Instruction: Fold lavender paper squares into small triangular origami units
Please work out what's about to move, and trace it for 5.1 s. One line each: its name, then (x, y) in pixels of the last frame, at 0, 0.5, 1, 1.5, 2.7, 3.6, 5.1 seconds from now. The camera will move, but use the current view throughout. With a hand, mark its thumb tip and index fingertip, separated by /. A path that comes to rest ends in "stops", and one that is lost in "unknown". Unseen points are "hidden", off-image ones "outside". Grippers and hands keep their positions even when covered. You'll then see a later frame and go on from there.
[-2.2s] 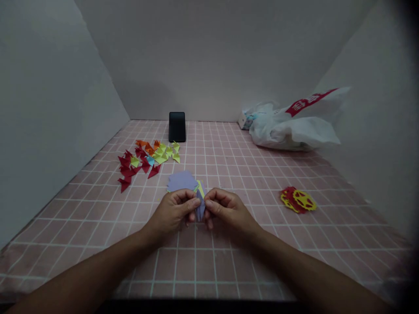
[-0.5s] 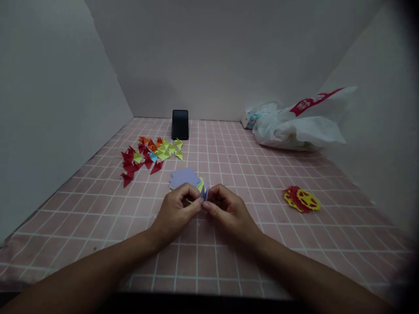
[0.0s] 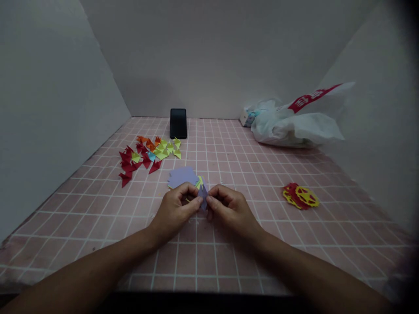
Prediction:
left hand: (204, 198)/(201, 201) (201, 195)/(205, 184) (204, 197)/(198, 198) (203, 194)/(196, 196) (200, 194)/(200, 193) (200, 197)/(199, 194) (207, 196)/(203, 203)
right hand: (204, 198)/(207, 206) (208, 196)/(214, 203) (213, 187)/(215, 193) (204, 197)/(209, 198) (210, 200)/(205, 202) (207, 199)/(209, 205) (205, 196)/(213, 202)

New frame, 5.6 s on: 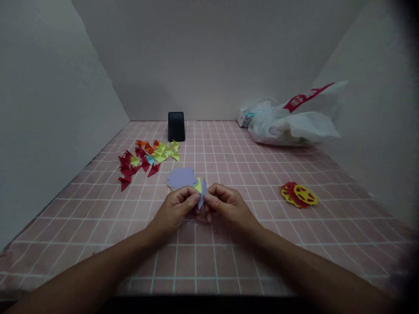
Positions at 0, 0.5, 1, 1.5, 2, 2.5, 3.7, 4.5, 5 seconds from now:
folded lavender origami paper: (203, 194) (202, 194) (203, 196) (201, 193) (203, 196) (200, 203) (203, 197) stops
left hand: (203, 195)/(199, 206) (203, 194)/(202, 206) (200, 199)/(196, 198) (201, 201)/(200, 199) (202, 204)/(202, 199) (198, 200)/(198, 199) (202, 201)/(200, 201) (197, 199)/(196, 199) (196, 201)/(201, 201)

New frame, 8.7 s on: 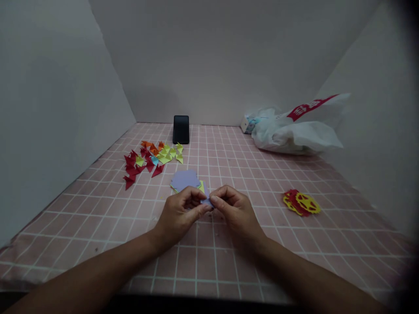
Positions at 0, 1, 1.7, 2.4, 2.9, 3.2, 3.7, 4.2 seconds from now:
left hand: (209, 206)/(205, 201) (205, 201)/(200, 211) (205, 198)/(202, 203) (208, 205)/(204, 210) (211, 207)/(204, 213) (212, 210)/(205, 215) (210, 207)/(202, 214) (210, 207)/(202, 216)
right hand: (210, 197)/(214, 202) (208, 198)/(210, 205) (203, 201)/(208, 210) (209, 194)/(210, 205) (212, 192)/(219, 212) (206, 201)/(214, 217) (206, 197)/(213, 213) (208, 194)/(215, 213)

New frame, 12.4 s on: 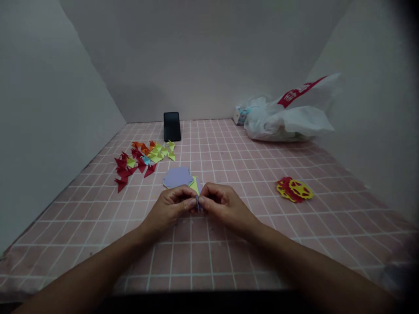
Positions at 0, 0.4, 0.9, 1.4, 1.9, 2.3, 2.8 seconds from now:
folded lavender origami paper: (198, 203) (198, 201) (194, 200) (197, 195) (197, 197) (197, 198) (199, 199)
left hand: (199, 201)/(197, 201) (198, 196)/(194, 198) (194, 197)/(191, 200) (195, 194)/(192, 192) (195, 196)/(193, 193) (196, 199)/(195, 197) (196, 197)/(196, 203)
right hand: (199, 199)/(202, 207) (200, 200)/(201, 205) (195, 203)/(198, 208) (199, 192)/(199, 198) (199, 194)/(198, 199) (199, 194)/(198, 197) (202, 195)/(203, 199)

